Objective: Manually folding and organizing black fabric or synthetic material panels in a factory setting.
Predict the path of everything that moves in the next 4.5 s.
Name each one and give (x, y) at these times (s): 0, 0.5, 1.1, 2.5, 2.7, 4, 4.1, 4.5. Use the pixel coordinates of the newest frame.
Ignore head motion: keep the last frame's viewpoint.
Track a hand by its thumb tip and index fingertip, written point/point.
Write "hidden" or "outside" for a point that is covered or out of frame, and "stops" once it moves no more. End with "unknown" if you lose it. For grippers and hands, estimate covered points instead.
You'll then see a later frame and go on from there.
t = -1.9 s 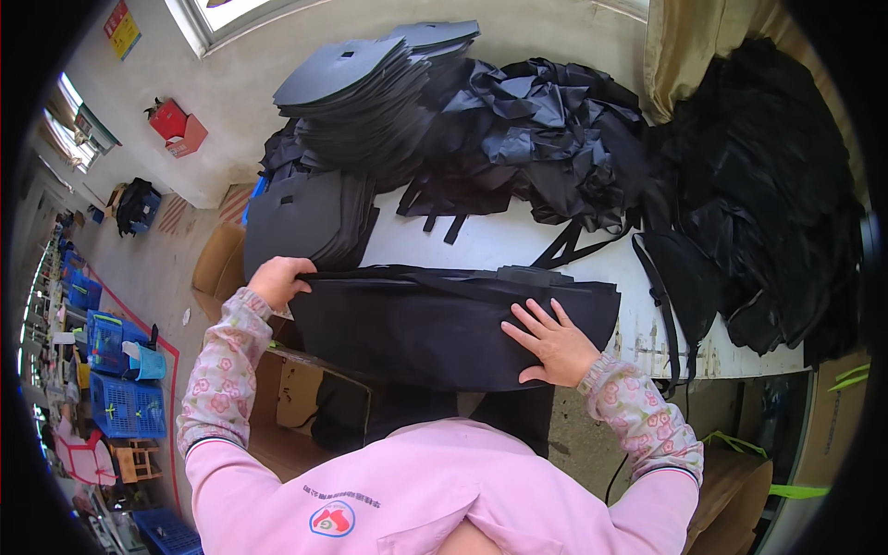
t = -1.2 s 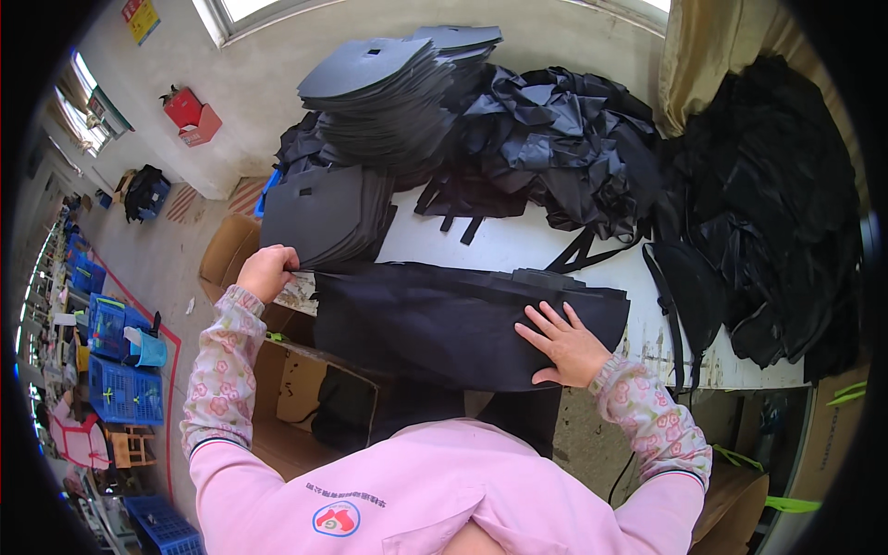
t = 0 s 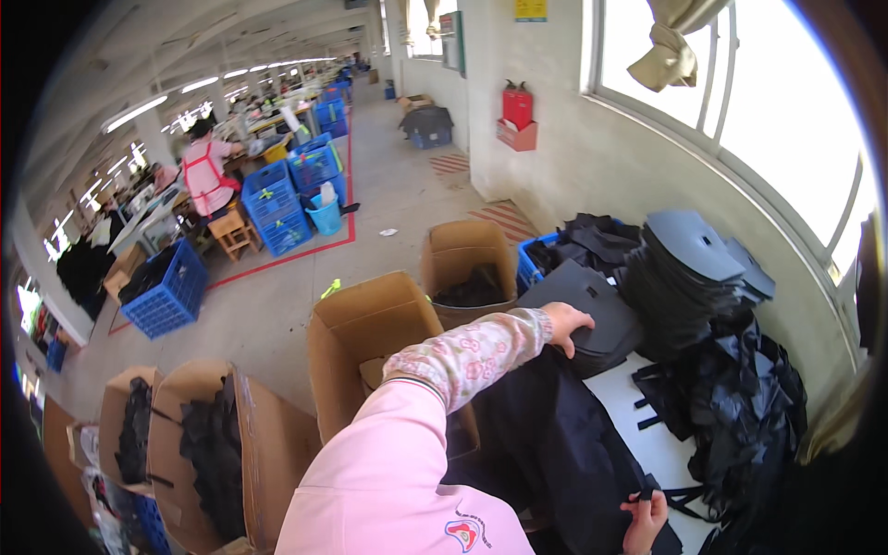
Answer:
black fabric panel with strap: (576, 451) (572, 445) (591, 457) (598, 477) (609, 489) (658, 455) stops
gray slotted foam panel: (580, 305) (580, 302) (582, 308) (651, 495) (666, 505) (660, 526) (661, 527) (668, 525)
left hand: (572, 354)/(594, 325) (582, 340)/(595, 328) (567, 345)/(581, 328) (625, 478)/(645, 461) (635, 466)/(645, 462) (628, 494)/(647, 490) stops
right hand: (650, 496)/(645, 494) (654, 492)/(646, 486) (633, 484)/(627, 481) (643, 474)/(646, 463) (644, 487)/(637, 467) (638, 517)/(668, 496) stops

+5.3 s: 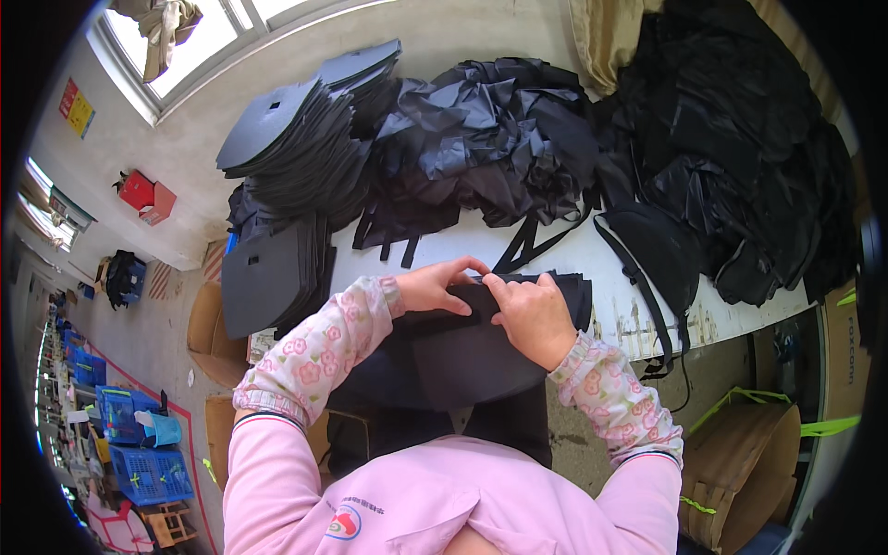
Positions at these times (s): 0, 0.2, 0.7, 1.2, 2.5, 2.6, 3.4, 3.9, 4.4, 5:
black fabric panel with strap: hidden hidden (463, 161) (374, 213) (410, 408) (413, 389) (415, 352) (373, 381) (368, 374) (376, 375)
gray slotted foam panel: (479, 347) (503, 343) (467, 345) (467, 345) (467, 345) (467, 345) hidden hidden hidden hidden
gray slotted foam panel: (261, 283) (261, 283) (261, 283) (261, 283) (261, 283) (261, 283) (261, 283) (261, 283) (260, 280) (347, 302)
left hand: (469, 317)/(488, 284) (485, 362)/(508, 309) (474, 361)/(480, 314) (399, 231)/(389, 216) (268, 377)/(259, 367) (279, 362)/(269, 354) (265, 351)/(263, 347) (354, 354)/(339, 349) (279, 306)/(272, 273) (317, 363)/(331, 320)
right hand: (500, 318)/(492, 280) (513, 302)/(512, 269) (448, 195)/(450, 178) (421, 258)/(406, 219) (581, 388)/(581, 377) (560, 345)/(564, 334) (493, 384)/(473, 329) (376, 356)/(351, 322) (388, 326)/(387, 320) (397, 290)/(400, 288)

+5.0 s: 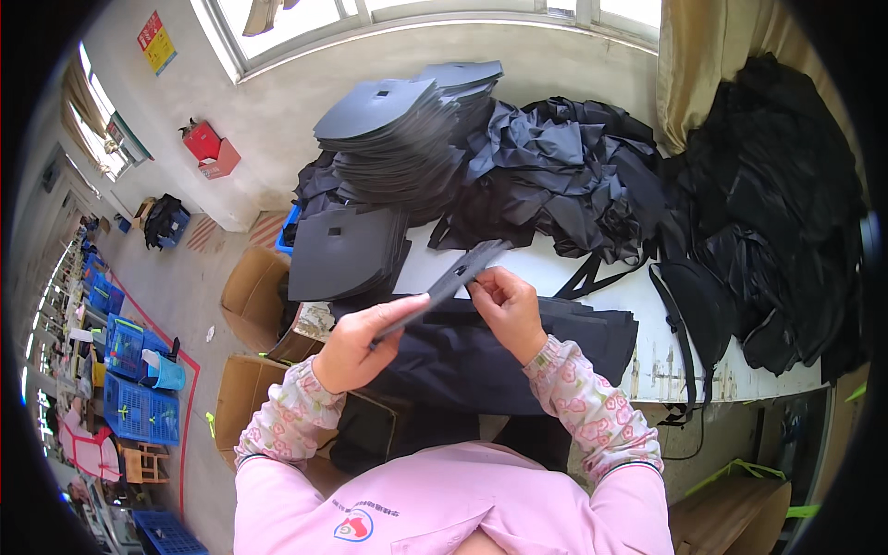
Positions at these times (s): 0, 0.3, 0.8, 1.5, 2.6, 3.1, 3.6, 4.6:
black fabric panel with strap: (465, 358) (486, 383) (433, 385) (424, 355) (443, 349) stops
black fabric panel with strap: hidden hidden hidden hidden hidden hidden (483, 194) (497, 234)
gray slotted foam panel: (447, 287) (470, 309) (494, 352) (539, 356) stops
left hand: (394, 339)/(423, 302) (411, 367)/(458, 337) (462, 332)/(466, 309) (263, 285)/(263, 280) (531, 335)/(552, 308) (519, 404)/(546, 353) (458, 275)/(460, 269) (473, 210)/(487, 204)
right hand: (478, 291)/(480, 290) (493, 295)/(492, 280) (485, 304)/(476, 307) (565, 334)/(556, 306) (565, 337)/(559, 298) (531, 259)/(530, 237) (481, 254)/(479, 248) (545, 212)/(541, 182)

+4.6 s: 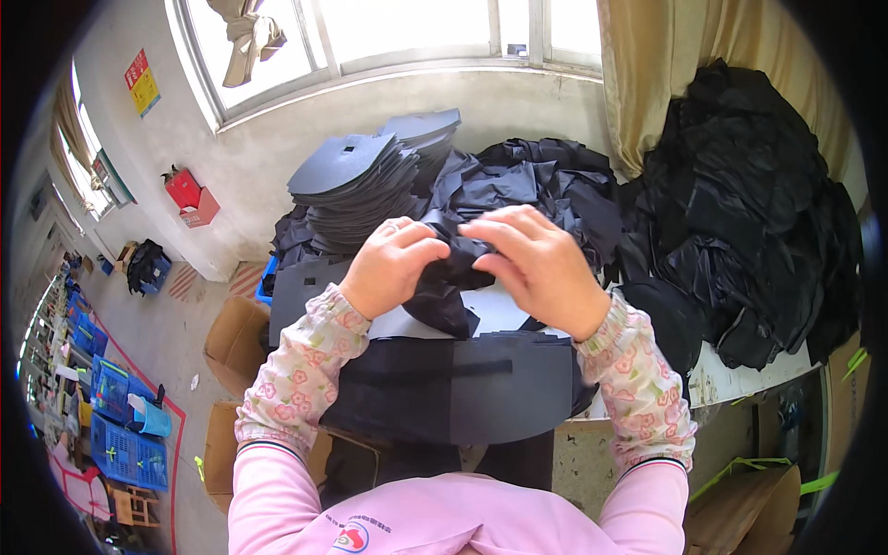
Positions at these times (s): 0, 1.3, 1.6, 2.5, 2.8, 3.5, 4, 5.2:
black fabric panel with strap: (447, 277) (446, 441) (452, 398) (429, 392) (428, 389) (450, 394) (456, 403) (391, 398)
gray slotted foam panel: (305, 294) (305, 294) (305, 294) (305, 294) (308, 299) (432, 325) (459, 345) (509, 386)
left hand: (427, 258)/(439, 251) (301, 379)/(308, 373) (341, 371)/(338, 364) (373, 365)/(362, 371) (342, 334)/(332, 306) (387, 366)/(401, 336) (399, 388)/(431, 361) (249, 333)/(245, 331)
right hand: (485, 254)/(476, 228) (604, 457)/(601, 451) (574, 363)/(577, 358) (448, 386)/(431, 335) (464, 359)/(459, 354) (475, 343)/(467, 345) (484, 351)/(484, 345) (527, 357)/(514, 333)

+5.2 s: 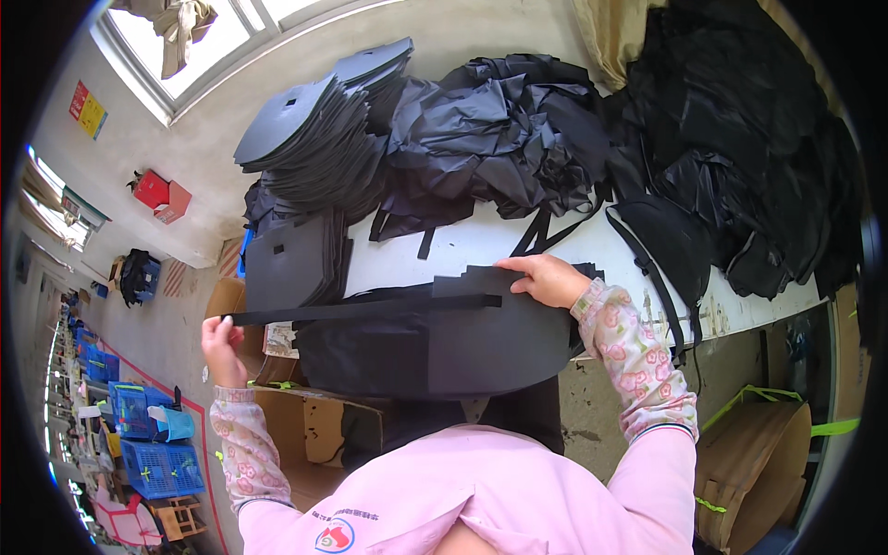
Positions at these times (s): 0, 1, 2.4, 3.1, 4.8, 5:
black fabric panel with strap: hidden hidden (434, 145) (414, 143) (456, 338) (445, 341)
gray slotted foam panel: (497, 333) (489, 344) (464, 328) (464, 328) hidden hidden
left hand: (226, 318)/(223, 317) (475, 325)/(498, 305) (421, 293)/(421, 281) (431, 186)/(407, 164) (375, 314)/(373, 301) (341, 324)/(343, 309)
right hand: (518, 293)/(502, 268) (518, 312)/(493, 275) (422, 198)/(421, 193) (380, 114)/(351, 93) (522, 332)/(515, 293) (502, 373)/(487, 320)

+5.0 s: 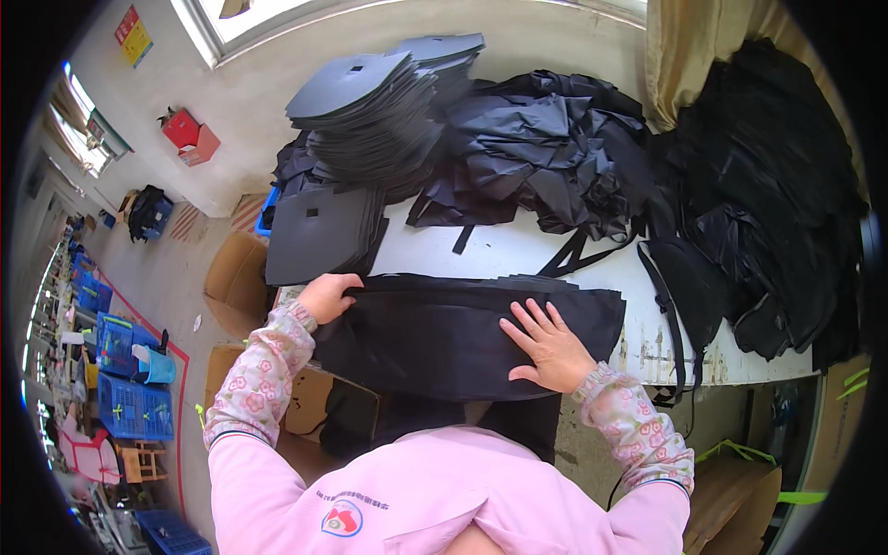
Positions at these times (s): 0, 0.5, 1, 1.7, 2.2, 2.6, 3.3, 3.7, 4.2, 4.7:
black fabric panel with strap: (458, 337) (426, 335) (416, 337) (403, 336) (435, 347) (458, 370) (427, 373) (410, 341) (433, 341) (433, 341)
gray slotted foam panel: (314, 236) (314, 236) (314, 236) (317, 234) (416, 261) (456, 292) (485, 327) (518, 341) (507, 343) (509, 347)
left hand: (356, 302)/(359, 287) (342, 291)/(338, 280) (357, 288)/(350, 271) (345, 273)/(334, 237) (370, 319)/(396, 286) (397, 354)/(431, 330) (454, 306)/(451, 296) (243, 273)/(240, 281) (505, 311)/(517, 284) (504, 319)/(532, 286)
right hand: (511, 378)/(507, 323) (499, 345)/(485, 284) (448, 316)/(438, 276) (430, 306)/(430, 304) (443, 275)/(446, 270) (470, 276)/(474, 271) (483, 323)/(472, 312) (544, 316)/(545, 284) (535, 325)/(537, 283) (539, 319)/(538, 278)

